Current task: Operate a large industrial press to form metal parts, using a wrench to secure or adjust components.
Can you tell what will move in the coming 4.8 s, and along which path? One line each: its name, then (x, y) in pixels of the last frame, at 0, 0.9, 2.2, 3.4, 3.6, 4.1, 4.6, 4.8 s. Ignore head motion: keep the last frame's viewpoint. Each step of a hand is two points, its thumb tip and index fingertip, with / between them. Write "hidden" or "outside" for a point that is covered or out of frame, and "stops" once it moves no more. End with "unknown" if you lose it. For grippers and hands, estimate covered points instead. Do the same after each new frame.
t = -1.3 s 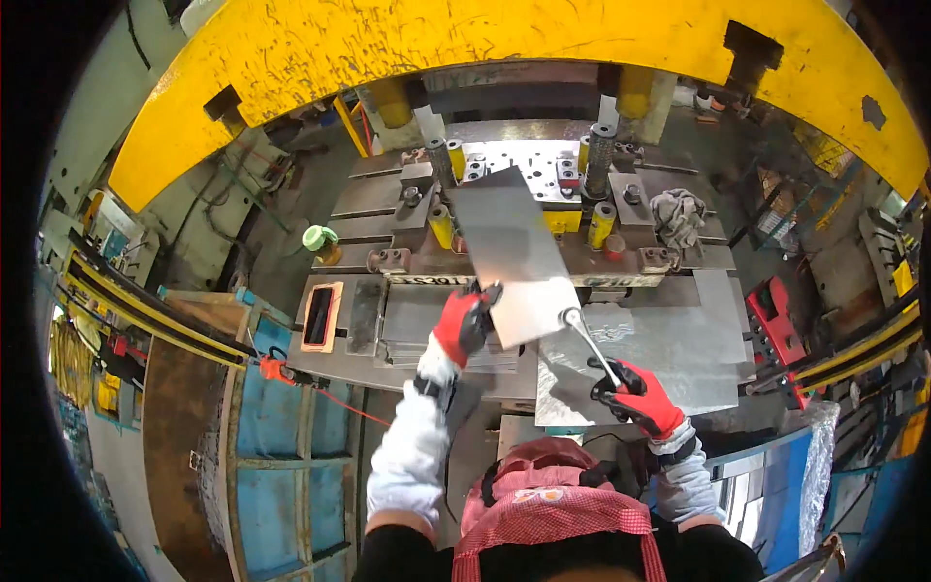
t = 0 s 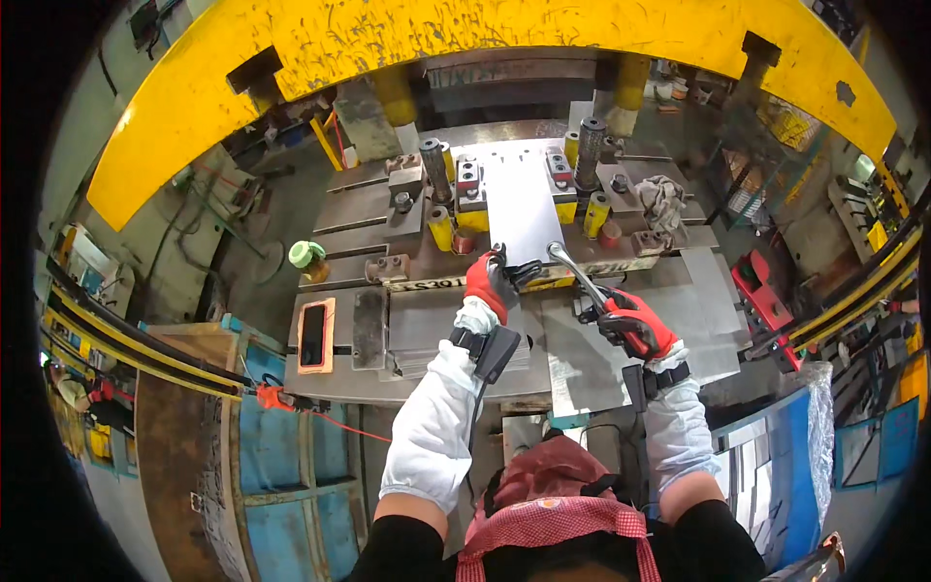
rectangular metal sheet: (522, 211) (529, 212) (519, 214) (520, 187) stops
wrench-like metal pickup tool: (580, 278) (585, 277) (561, 183) (689, 338) stops
left hand: (501, 251)/(509, 248) (499, 249)/(511, 250) (494, 250)/(508, 248) (422, 317)/(415, 304) (389, 398)/(361, 389) (418, 412)/(402, 389) stops
right hand: (609, 318)/(601, 311) (611, 320)/(600, 303) (581, 231)/(569, 217) (675, 356)/(676, 351) stops

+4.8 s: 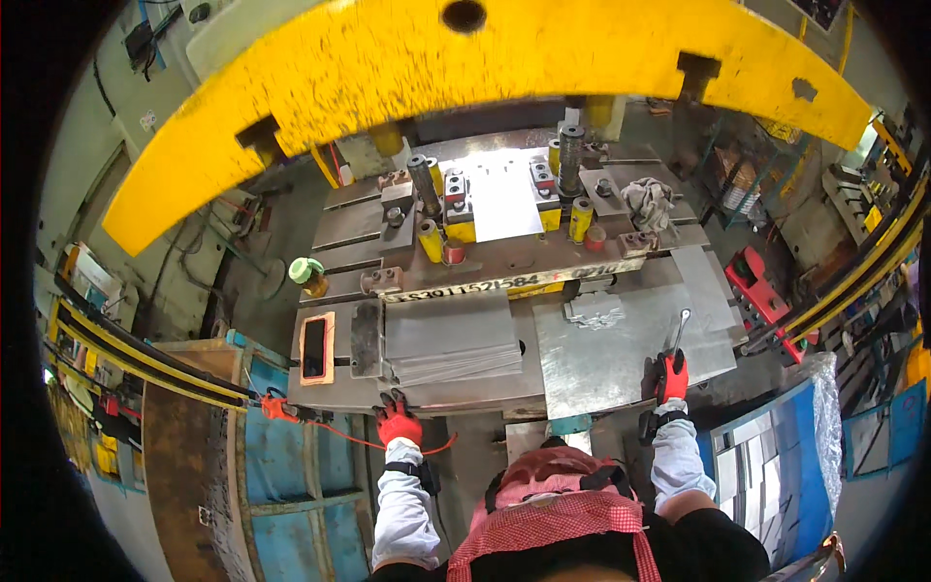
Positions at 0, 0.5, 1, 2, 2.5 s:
rectangular metal sheet: (505, 195) (505, 195) (505, 195) (505, 204) (450, 293)
wrench-like metal pickup tool: (679, 333) (676, 333) (672, 337) (588, 216) (622, 327)
small stamped metal part: hidden hidden hidden (566, 179) (595, 303)
left hand: (412, 417)/(399, 397) (413, 415)/(398, 395) (413, 416)/(398, 396) (512, 247)/(516, 244) (393, 315)/(392, 306)
right hand: (664, 356)/(669, 351) (663, 356)/(669, 351) (658, 367)/(667, 356) (600, 260)/(588, 249) (633, 357)/(625, 342)

